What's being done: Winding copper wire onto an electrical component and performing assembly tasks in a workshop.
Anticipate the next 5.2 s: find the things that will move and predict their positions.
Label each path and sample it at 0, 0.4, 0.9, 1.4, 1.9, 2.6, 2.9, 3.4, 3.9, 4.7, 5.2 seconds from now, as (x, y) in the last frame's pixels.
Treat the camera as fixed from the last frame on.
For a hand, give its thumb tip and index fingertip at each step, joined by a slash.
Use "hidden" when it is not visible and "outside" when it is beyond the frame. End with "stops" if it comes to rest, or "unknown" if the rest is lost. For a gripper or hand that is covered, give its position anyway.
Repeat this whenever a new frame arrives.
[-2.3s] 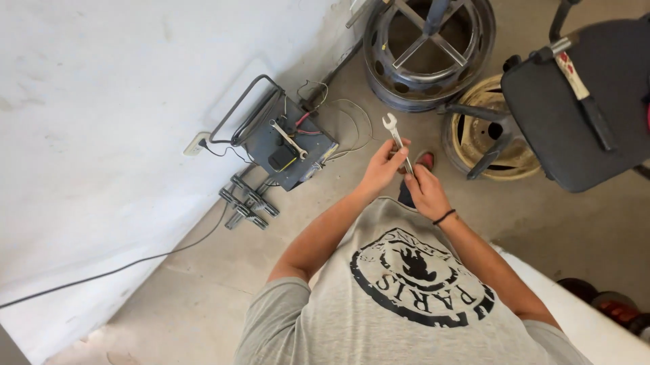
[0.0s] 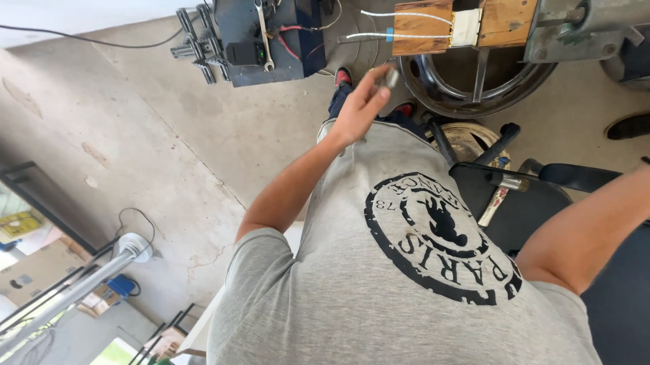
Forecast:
silver combination wrench: (388, 81) (428, 224) outside outside outside hidden hidden hidden hidden hidden hidden
silver combination wrench: (264, 33) (264, 33) (264, 33) (264, 33) (264, 33) (264, 33) (264, 33) (291, 20) outside (456, 84) (436, 63)
left hand: (391, 98)/(394, 71) (420, 237)/(447, 210) outside outside outside (389, 183)/(387, 180) (359, 62)/(359, 63) (293, 4)/(284, 14) outside (468, 76)/(436, 83) (437, 38)/(448, 68)
right hand: (642, 130)/(615, 123) (430, 230)/(439, 223) outside outside outside (350, 357)/(357, 356) (339, 286)/(344, 284) (284, 245)/(293, 244) (333, 216)/(338, 213) (436, 122)/(441, 115) (426, 103)/(431, 101)

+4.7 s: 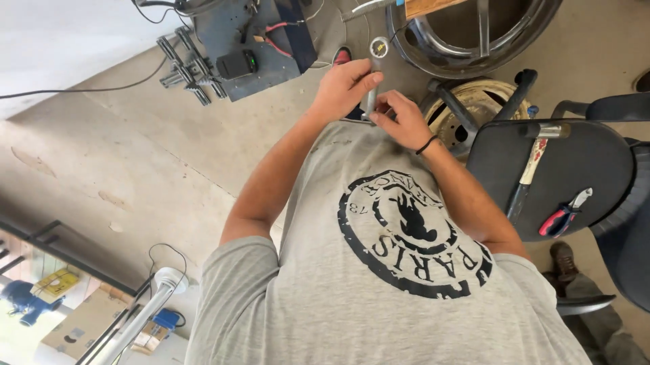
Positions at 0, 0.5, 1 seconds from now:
silver combination wrench: (374, 81) (351, 69) (357, 67)
left hand: (378, 74)/(356, 85) (337, 52)/(358, 71) (323, 32)/(378, 52)
right hand: (372, 115)/(376, 107) (358, 101)/(366, 97) (372, 101)/(382, 94)

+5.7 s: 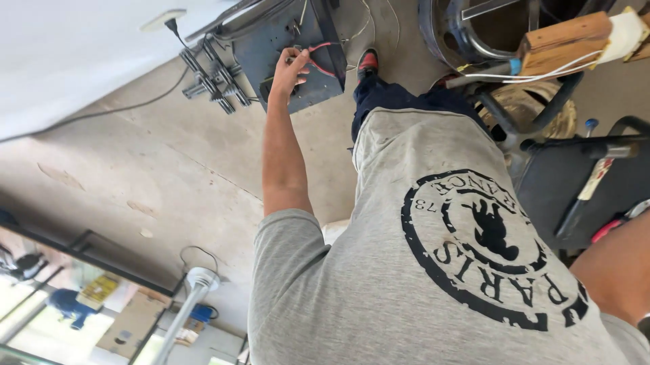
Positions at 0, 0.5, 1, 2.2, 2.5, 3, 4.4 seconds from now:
silver combination wrench: (294, 56) (256, 53) (266, 58) stops
small blue nut: (515, 67) (515, 67) (515, 67) (491, 158) (495, 159) (498, 168) (487, 159)
left hand: (305, 51)/(300, 58) (288, 52)/(266, 44) (342, 54)/(346, 61) (471, 133)/(458, 150) (467, 119)/(458, 130) (461, 125)/(460, 131) (448, 135)/(414, 151)

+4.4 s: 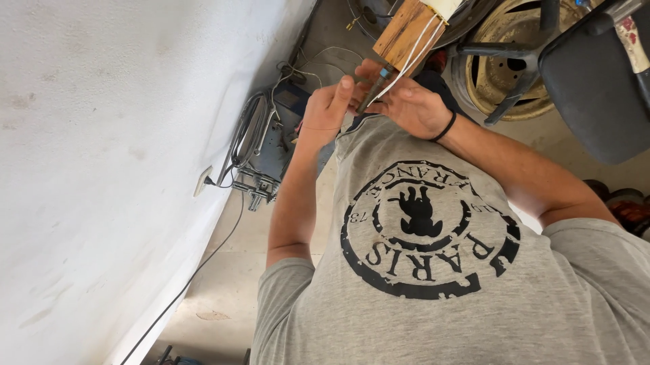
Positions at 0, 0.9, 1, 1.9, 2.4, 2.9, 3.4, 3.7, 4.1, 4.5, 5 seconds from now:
small blue nut: (384, 73) (372, 79) (372, 79) (372, 79) (372, 79) (372, 79) (372, 79) (370, 85) (368, 83) (370, 87) (370, 90)
thin copper wire: (327, 129) hidden hidden hidden (373, 121) (390, 154) stops
left hand: (350, 81)/(359, 111) (278, 361)/(342, 346) (299, 361)/(352, 352) (360, 151)/(352, 112) (364, 144)/(369, 129) (376, 187)/(386, 184) (378, 184)/(385, 181) (378, 185)/(385, 181) (379, 186)/(386, 181) (374, 184)/(381, 179) (374, 185)/(381, 180)
right hand: (400, 94)/(363, 69) (396, 118)/(383, 83) (378, 109)/(367, 63) (407, 124)/(389, 91) (407, 124)/(391, 92) (415, 141)/(396, 106) (417, 143)/(397, 103) (390, 126)/(370, 84) (384, 112)/(365, 74) (394, 112)/(378, 92) (401, 113)/(384, 91)

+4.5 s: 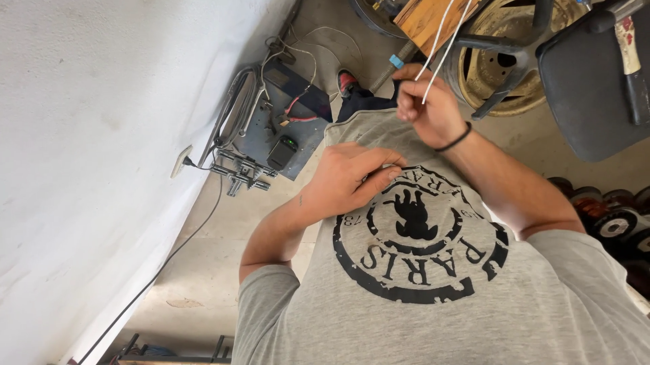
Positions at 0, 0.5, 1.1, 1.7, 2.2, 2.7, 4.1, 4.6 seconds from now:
small blue nut: (396, 62) (394, 66) (395, 67) (396, 68) (394, 69) (391, 68) (392, 71) (389, 74)
left hand: (398, 169)/(405, 164) (398, 169)/(406, 164) (401, 170)/(407, 164) (400, 175)/(404, 169) (403, 178)/(411, 171) (405, 177)/(410, 169) (409, 174)/(414, 167) (413, 176)/(417, 169)
right hand: (410, 94)/(393, 72) (417, 97)/(399, 72) (408, 97)/(391, 67) (426, 133)/(403, 94) (412, 127)/(391, 78) (418, 119)/(391, 74) (400, 99)/(375, 59) (402, 101)/(375, 63)

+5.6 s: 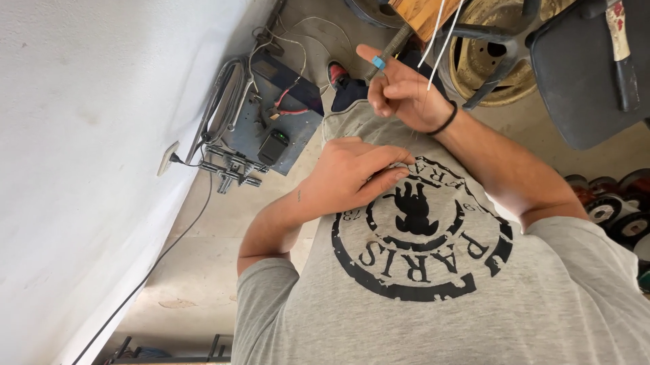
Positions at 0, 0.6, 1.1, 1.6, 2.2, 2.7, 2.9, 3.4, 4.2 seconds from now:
small blue nut: (379, 63) (376, 67) (374, 70) stops
thin copper wire: (420, 125) (413, 122) (412, 124) (412, 125) (410, 117) (412, 119) (414, 126) (413, 122) (412, 115)
left hand: (404, 169)/(411, 160) (393, 166)/(402, 159) (386, 166)/(396, 161) (386, 166)/(396, 160) (385, 163)/(397, 157) (385, 163)/(396, 158) (390, 167)/(400, 162) (390, 165)/(400, 158) (386, 157)/(398, 152)
right hand: (392, 93)/(365, 68) (406, 118)/(375, 81) (399, 123)/(372, 95) (402, 124)/(373, 83) (410, 140)/(374, 118) (419, 143)/(379, 124) (377, 100)/(355, 72) (383, 98)/(359, 61) (439, 108)/(387, 90)

